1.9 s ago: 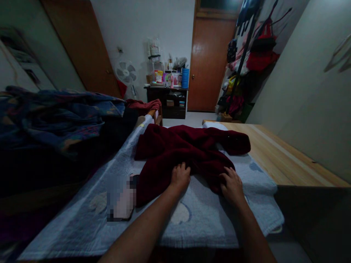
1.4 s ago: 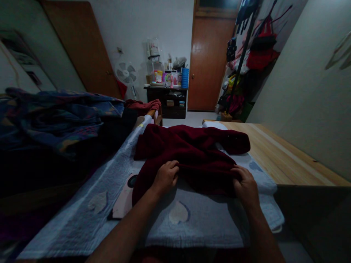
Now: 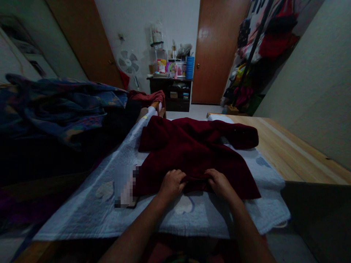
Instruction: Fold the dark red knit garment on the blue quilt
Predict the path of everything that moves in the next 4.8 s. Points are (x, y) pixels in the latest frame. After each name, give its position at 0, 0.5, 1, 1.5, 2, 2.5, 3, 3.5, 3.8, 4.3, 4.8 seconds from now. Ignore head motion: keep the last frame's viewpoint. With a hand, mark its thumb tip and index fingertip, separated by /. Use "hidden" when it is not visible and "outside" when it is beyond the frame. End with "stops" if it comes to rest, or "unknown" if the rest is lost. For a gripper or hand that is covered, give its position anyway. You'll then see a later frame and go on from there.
left hand: (187, 181)/(187, 179) (194, 192)/(196, 182) (183, 184)/(193, 177) (176, 189)/(188, 185) (183, 202)/(191, 193) (146, 172)/(147, 164) (144, 166)/(142, 159) (148, 174)/(148, 162) (146, 169)/(147, 158) (132, 171)/(136, 160) (151, 164)/(154, 156)
right hand: (210, 179)/(202, 174) (213, 182)/(204, 172) (229, 188)/(219, 175) (271, 190)/(258, 176) (222, 185)/(214, 174) (189, 186)/(189, 171) (192, 196)/(188, 189) (202, 205)/(187, 189) (199, 197)/(189, 184) (193, 201)/(183, 188) (184, 212)/(178, 192)

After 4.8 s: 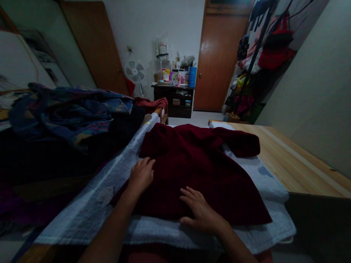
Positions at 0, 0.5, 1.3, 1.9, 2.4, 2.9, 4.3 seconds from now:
left hand: (152, 170)/(156, 161) (186, 174)/(187, 163) (162, 146)/(163, 143) (151, 140)/(153, 141) (158, 138)/(147, 126) unknown
right hand: (184, 221)/(178, 199) (192, 171)/(191, 162) stops

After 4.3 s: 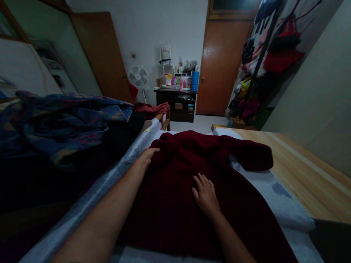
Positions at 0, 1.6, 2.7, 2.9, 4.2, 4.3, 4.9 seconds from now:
left hand: (160, 148)/(158, 145) (156, 143)/(158, 141) (150, 155)/(151, 156) (150, 158)/(151, 156) (194, 176)/(190, 168) stops

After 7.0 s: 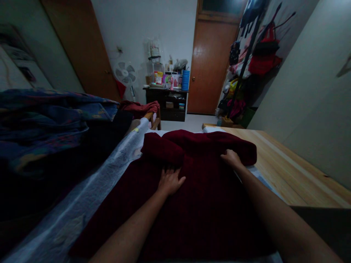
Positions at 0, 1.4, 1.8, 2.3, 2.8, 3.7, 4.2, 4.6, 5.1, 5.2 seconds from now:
left hand: (185, 177)/(181, 166) (180, 181)/(184, 176) (180, 181)/(182, 178) (164, 165)/(169, 150) unknown
right hand: (222, 156)/(223, 156) (221, 147)/(224, 150) (217, 151)/(224, 146) (177, 180)/(182, 170) stops

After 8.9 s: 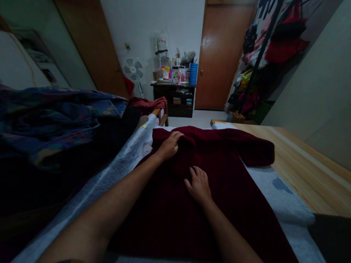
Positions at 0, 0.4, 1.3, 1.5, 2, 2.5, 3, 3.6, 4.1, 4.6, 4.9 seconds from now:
dark red knit garment: (191, 180) (191, 179) (191, 179) (191, 179) (195, 183) (195, 183) (195, 183) (196, 187) (196, 185) (196, 187) (195, 190)
right hand: (187, 179)/(190, 168) (187, 179)/(190, 169) (186, 179)/(189, 168) (186, 179)/(189, 168) (186, 180)/(189, 168) (195, 189)/(198, 175) (196, 205)/(196, 189) (195, 212)/(194, 195) (190, 210)/(190, 193) (189, 203)/(189, 187) (189, 204)/(190, 187)

